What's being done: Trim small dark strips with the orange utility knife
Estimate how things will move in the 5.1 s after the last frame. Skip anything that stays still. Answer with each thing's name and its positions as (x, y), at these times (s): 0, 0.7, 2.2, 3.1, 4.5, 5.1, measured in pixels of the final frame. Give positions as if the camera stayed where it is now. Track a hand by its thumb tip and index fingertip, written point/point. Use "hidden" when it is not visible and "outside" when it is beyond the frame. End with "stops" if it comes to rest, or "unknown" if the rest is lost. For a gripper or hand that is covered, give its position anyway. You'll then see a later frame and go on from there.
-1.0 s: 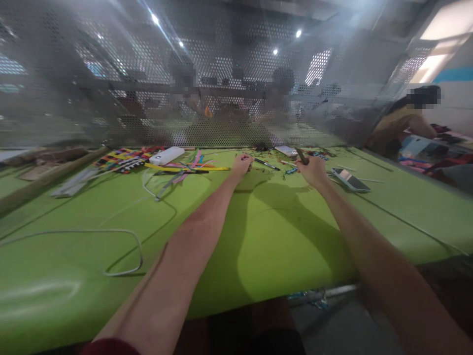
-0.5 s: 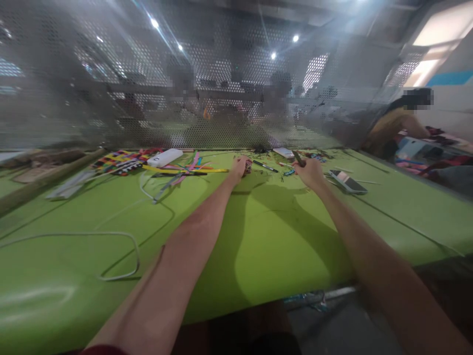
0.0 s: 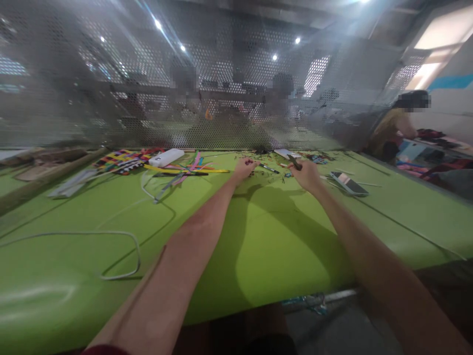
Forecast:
orange utility knife: (296, 164) (296, 161) (297, 163) (279, 177) (272, 171) (277, 166)
thin dark strip: hidden hidden hidden hidden (200, 180) (203, 194)
left hand: (259, 163)/(255, 166) (252, 163)/(251, 162) (249, 157)/(251, 160) (252, 142)/(254, 141) (213, 181)/(210, 179) (214, 190)/(215, 192)
right hand: (292, 167)/(289, 168) (293, 167)/(288, 167) (293, 168)/(289, 171) (280, 182)/(274, 177) (255, 167)/(260, 168) (264, 155)/(271, 157)

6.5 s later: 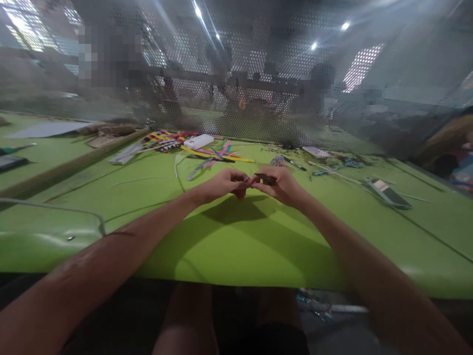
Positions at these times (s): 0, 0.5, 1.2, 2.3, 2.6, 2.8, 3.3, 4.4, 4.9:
orange utility knife: (268, 179) (269, 176) (268, 180) (277, 183) (282, 176) (288, 172) (293, 169) (275, 175) (274, 172)
left hand: (256, 186)/(248, 189) (254, 188)/(250, 189) (253, 188)/(250, 189) (253, 193)/(260, 182) (251, 196)/(255, 186) (248, 197)/(252, 188) (243, 191)/(247, 185) (256, 178)/(255, 162) (250, 182)/(252, 186)
right hand: (250, 185)/(254, 187) (250, 184)/(254, 186) (251, 185)/(258, 187) (260, 169)/(272, 171) (267, 162)/(277, 166) (272, 158)/(283, 163) (277, 159)/(281, 166) (259, 177)/(263, 182) (259, 176)/(266, 183)

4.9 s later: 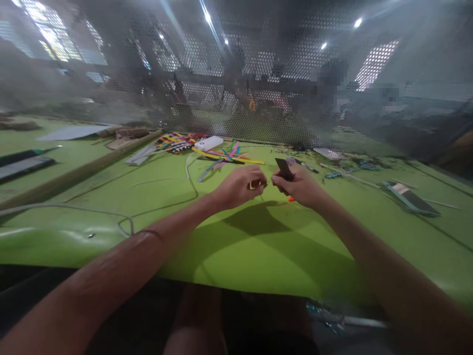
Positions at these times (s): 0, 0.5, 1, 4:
orange utility knife: (286, 176) (273, 186) (276, 185) (296, 197)
smartphone with lit screen: (328, 154) (328, 154) (328, 154) (339, 145)
thin dark strip: (262, 191) (258, 187) (258, 189) (251, 188)
left hand: (260, 185)/(263, 190) (253, 192)/(250, 196) (247, 197)/(250, 200) (252, 193)/(241, 201)
right hand: (271, 179)/(278, 186) (262, 190)/(274, 196) (261, 187)/(269, 197) (329, 164)/(347, 153)

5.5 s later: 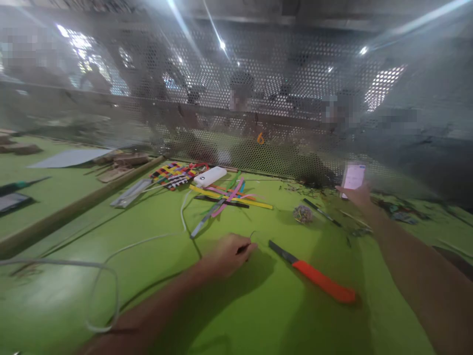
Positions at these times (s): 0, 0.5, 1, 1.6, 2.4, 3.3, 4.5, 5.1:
orange utility knife: (313, 274) (313, 274) (304, 268) (292, 256) (294, 270) (311, 242) (301, 253) (295, 268)
thin dark strip: (252, 236) (251, 233) (249, 231) (264, 233) (259, 233) (269, 227) (266, 239) (267, 249)
left hand: (254, 246)/(241, 258) (254, 238)/(246, 254) (253, 228)/(248, 239) (257, 237)/(254, 248) (248, 214)/(243, 232) (256, 228)/(244, 230) (258, 246)/(262, 237) (268, 253)/(264, 251)

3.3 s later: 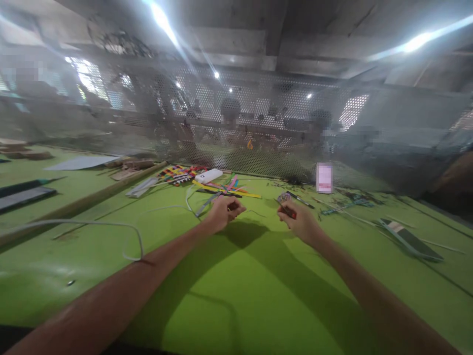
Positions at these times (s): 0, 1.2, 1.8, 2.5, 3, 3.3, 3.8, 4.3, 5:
orange utility knife: (288, 211) (282, 220) (275, 222) (281, 216) (276, 217) (277, 218) (286, 212) (282, 214) (289, 208)
thin dark strip: (259, 210) (257, 220) (257, 225) (264, 231) (264, 231) (264, 231) (263, 232) (264, 219) (266, 213)
left hand: (248, 208)/(239, 213) (250, 222)/(253, 218) (258, 226)/(255, 228) (251, 282)/(237, 289) unknown
right hand: (279, 213)/(279, 215) (267, 220)/(266, 223) (259, 222)/(261, 227) (270, 214)/(268, 219) (269, 218)/(267, 222) (269, 218)/(266, 222) (283, 216)/(277, 215) (269, 216)/(269, 220) (278, 208)/(275, 208)

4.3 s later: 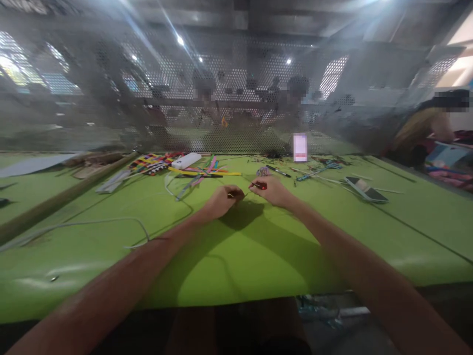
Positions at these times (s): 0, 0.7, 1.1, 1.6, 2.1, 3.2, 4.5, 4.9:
orange utility knife: (260, 185) (267, 179) (263, 179) (266, 179) (271, 173) (258, 181) (254, 186) (256, 185)
left hand: (241, 198)/(243, 200) (240, 193)/(236, 195) (242, 195)/(235, 194) (242, 195)/(240, 198) (242, 192)/(243, 195) (242, 191)/(239, 192) unknown
right hand: (250, 189)/(251, 193) (257, 180)/(255, 181) (249, 183)/(251, 183) (251, 181)/(251, 182) (258, 174)/(259, 174) (240, 190)/(247, 189) (238, 195)/(243, 188) (244, 193)/(245, 186)

